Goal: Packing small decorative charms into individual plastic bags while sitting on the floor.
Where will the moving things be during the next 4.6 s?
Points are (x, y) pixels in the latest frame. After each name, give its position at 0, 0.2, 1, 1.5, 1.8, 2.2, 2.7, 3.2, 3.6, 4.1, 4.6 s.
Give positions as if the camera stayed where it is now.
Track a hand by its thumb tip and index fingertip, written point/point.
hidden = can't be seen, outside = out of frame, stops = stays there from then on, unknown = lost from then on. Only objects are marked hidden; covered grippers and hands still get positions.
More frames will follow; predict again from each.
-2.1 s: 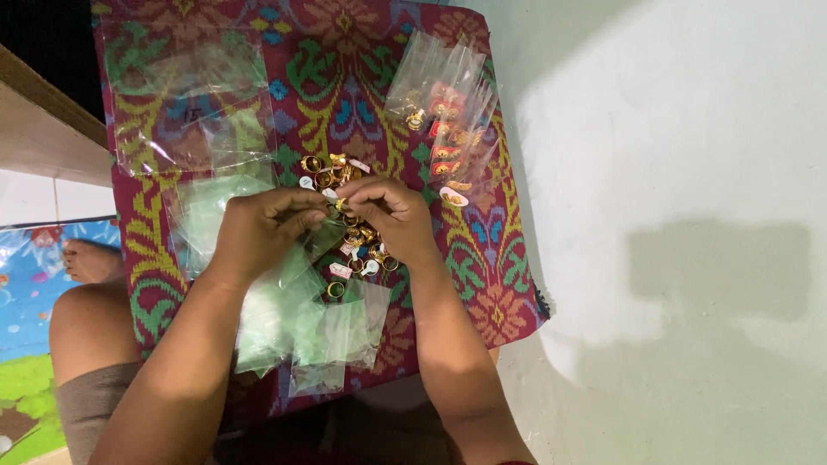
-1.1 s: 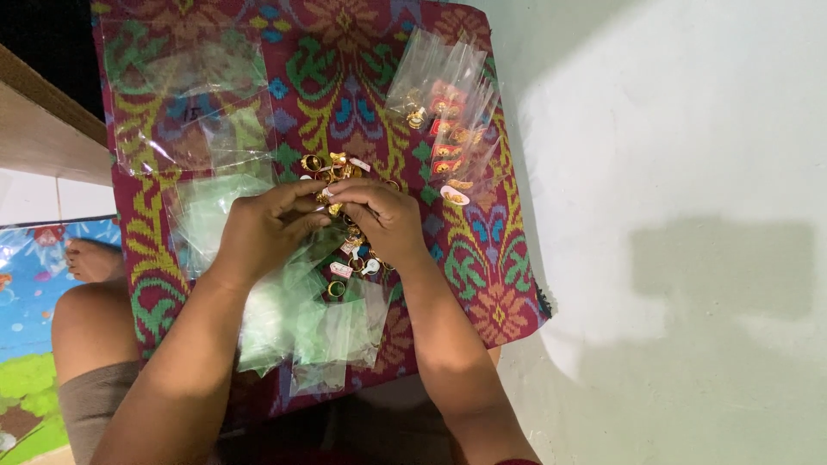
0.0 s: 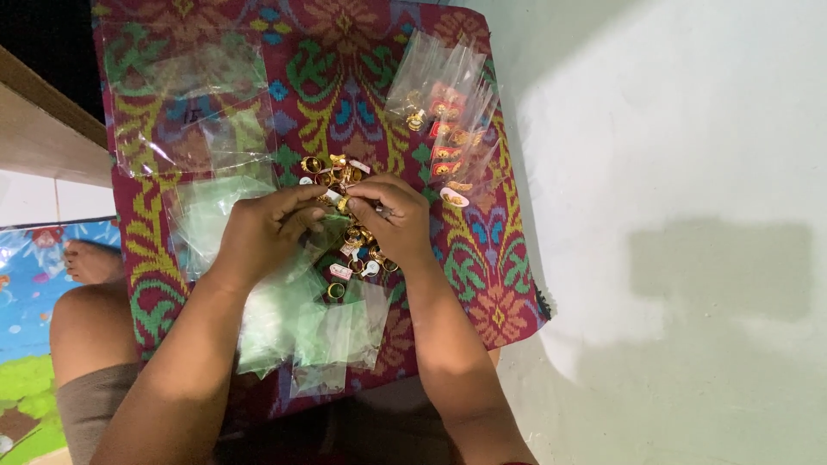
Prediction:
small clear plastic bag: (322, 238) (324, 234) (315, 242) (308, 245) (310, 214) (313, 195) (312, 191) (323, 196) (331, 198) (336, 196) (338, 197)
gold ring with white tag: (344, 204) (349, 198) (331, 220) (327, 220) (350, 198) (363, 183) (330, 199) stops
left hand: (313, 215)/(320, 187) (312, 209)/(320, 186) (319, 213)/(319, 188) (315, 213)/(304, 183) (259, 207)/(292, 154) (278, 204)/(312, 173) (271, 183)/(298, 173) (306, 207)/(312, 181) stops
right hand: (349, 199)/(350, 190) (357, 193)/(357, 184) (337, 215)/(332, 208) (332, 229)/(329, 205) (351, 213)/(357, 191) (363, 192)/(376, 177) (334, 216)/(341, 190) (330, 225)/(334, 197) (333, 223)/(338, 198) (365, 190)/(365, 177) (355, 197)/(357, 193)

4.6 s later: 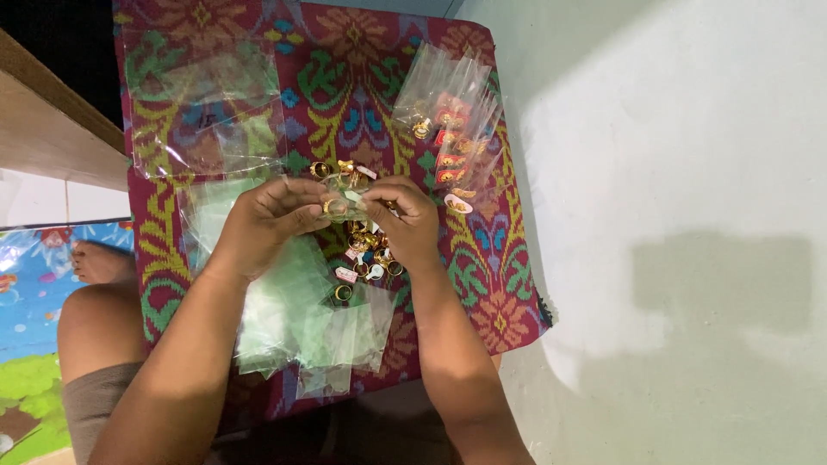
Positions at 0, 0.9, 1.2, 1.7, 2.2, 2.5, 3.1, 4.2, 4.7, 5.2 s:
left hand: (318, 208)/(321, 189) (314, 205)/(319, 188) (314, 204)/(317, 186) (314, 205)/(317, 187) (317, 208)/(318, 187) (318, 207)/(320, 187) (327, 219)/(323, 196) stops
right hand: (363, 200)/(365, 196) (362, 211)/(351, 199) (354, 220)/(347, 190) (353, 222)/(343, 200) (339, 232)/(336, 195) (339, 225)/(341, 195) (341, 223)/(346, 198) (335, 226)/(341, 199) (338, 222)/(337, 200) (341, 223)/(353, 209)

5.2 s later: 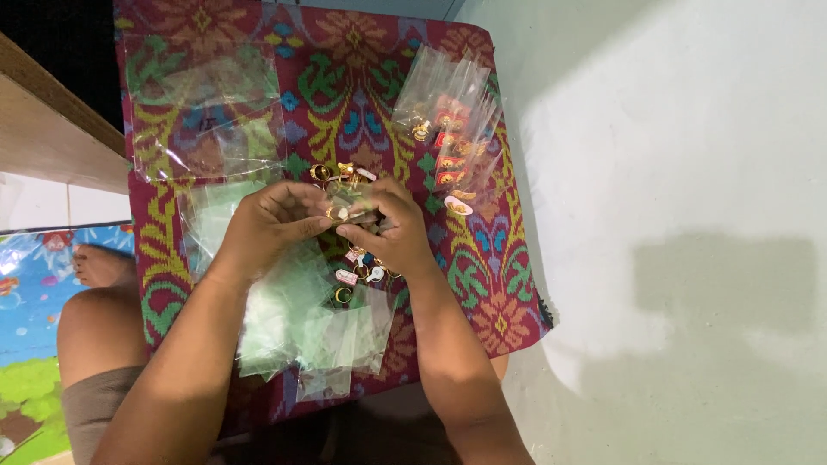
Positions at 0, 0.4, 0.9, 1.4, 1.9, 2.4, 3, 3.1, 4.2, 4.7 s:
small clear plastic bag: (351, 207) (351, 207) (349, 208) (347, 205) (351, 206) (347, 204) (355, 201) (355, 202) (420, 90) (419, 97)
gold ring with white tag: (336, 214) (333, 213) (327, 212) (321, 211) (327, 218) (321, 212) (321, 207) (321, 208) (422, 124) (415, 131)
left hand: (327, 227)/(319, 200) (330, 226)/(324, 198) (331, 228)/(323, 199) (331, 230)/(323, 198) (328, 228)/(322, 196) (326, 223)/(322, 196) (316, 213)/(317, 191) stops
right hand: (339, 226)/(351, 212) (334, 225)/(340, 205) (333, 227)/(334, 205) (333, 229)/(333, 204) (339, 221)/(336, 212) (341, 219)/(334, 205) (344, 215)/(339, 205) (345, 218)/(340, 205) (439, 109)/(433, 101) (479, 155)/(490, 146)

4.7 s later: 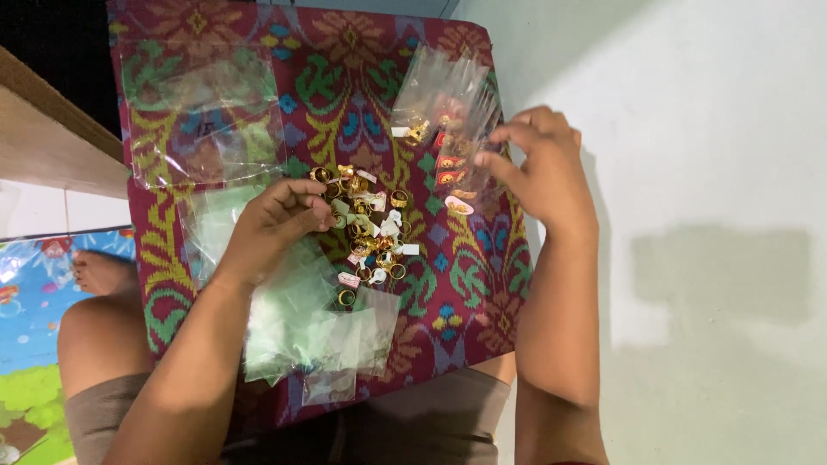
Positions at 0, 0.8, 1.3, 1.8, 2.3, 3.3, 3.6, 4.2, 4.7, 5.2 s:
bagged charm on white oval card: (459, 205) (454, 225) (453, 212) (462, 212) (469, 217) (453, 204) stops
small clear plastic bag: (372, 332) (372, 332) (372, 332) (372, 332) (372, 332) (372, 332) (375, 322) (370, 286) (358, 270) (341, 203)
left hand: (322, 214)/(323, 187) (323, 213)/(325, 192) (321, 213)/(325, 193) (321, 213)/(326, 193) (322, 213)/(325, 194) (322, 216)/(325, 196) (320, 216)/(327, 195) (322, 215)/(326, 198) (327, 238)/(321, 210) (297, 204)/(288, 193)
right hand: (480, 156)/(491, 147) (445, 257)/(454, 226) (442, 269)/(441, 245) (447, 261)/(445, 250) (462, 253)/(472, 237) (452, 214)/(449, 215) (319, 400)/(311, 352) (365, 276)/(363, 249) (355, 257)/(364, 219) (388, 284)/(385, 279)

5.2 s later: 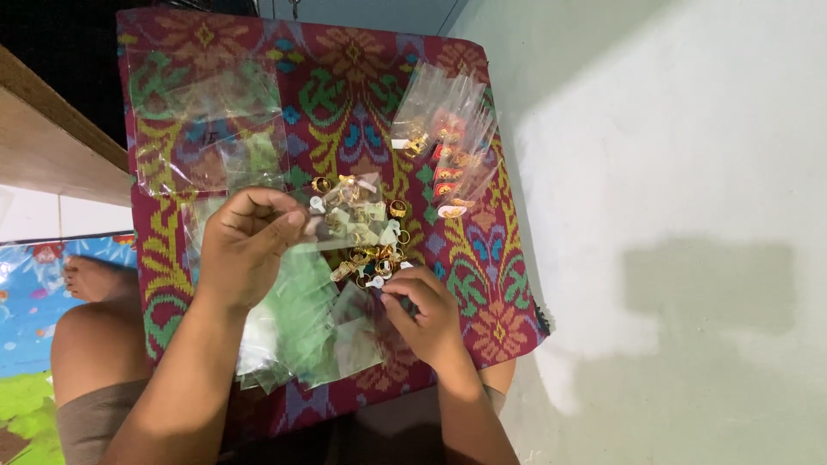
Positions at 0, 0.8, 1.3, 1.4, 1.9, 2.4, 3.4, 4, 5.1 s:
small clear plastic bag: (341, 213) (312, 209) (296, 173) (297, 173) (301, 177) (304, 175) (327, 201) (327, 234) (330, 255)
gold ring: (398, 209) (384, 202) (376, 198) (373, 195) hidden hidden hidden hidden (368, 206)
left hand: (299, 214)/(290, 203) (267, 203)/(265, 193) (278, 203)/(249, 180) (279, 204)/(249, 179) (296, 211)/(262, 177) (292, 206)/(263, 179) (312, 215)/(282, 182) (316, 236)/(302, 188) (331, 239)/(301, 185)
right hand: (386, 293)/(384, 288) (347, 236)/(348, 213) (381, 207)/(370, 201) (383, 205)/(373, 202) (349, 219)/(343, 198) (357, 209)/(356, 201) (368, 209)/(365, 202) (367, 209)/(368, 177) (379, 211)/(372, 195)

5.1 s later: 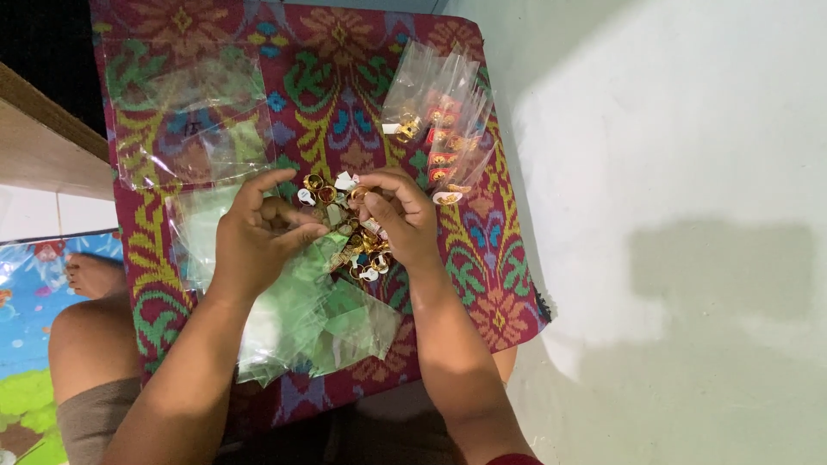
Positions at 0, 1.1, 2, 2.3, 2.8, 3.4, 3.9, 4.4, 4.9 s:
small clear plastic bag: (322, 245) (325, 242) (322, 243) (322, 244) (319, 235) (314, 235) (313, 213) (310, 213) (307, 205)
gold ring: (358, 194) (342, 203) (335, 216) (336, 220) (340, 212) (336, 226) (347, 213) (340, 205) (337, 211)
left hand: (322, 229)/(288, 174) (326, 228)/(323, 217) (326, 224)/(317, 212) (325, 224)/(316, 213) (324, 227)/(317, 204) (327, 228)/(320, 208) (323, 224)/(312, 187) (298, 210)/(295, 182) (309, 209)/(316, 194)
right hand: (370, 199)/(362, 182) (351, 211)/(351, 197) (341, 222)/(340, 209) (335, 228)/(334, 210) (341, 219)/(339, 200) (338, 224)/(336, 213) (353, 208)/(355, 206) (351, 215)/(351, 201) (346, 215)/(352, 214)

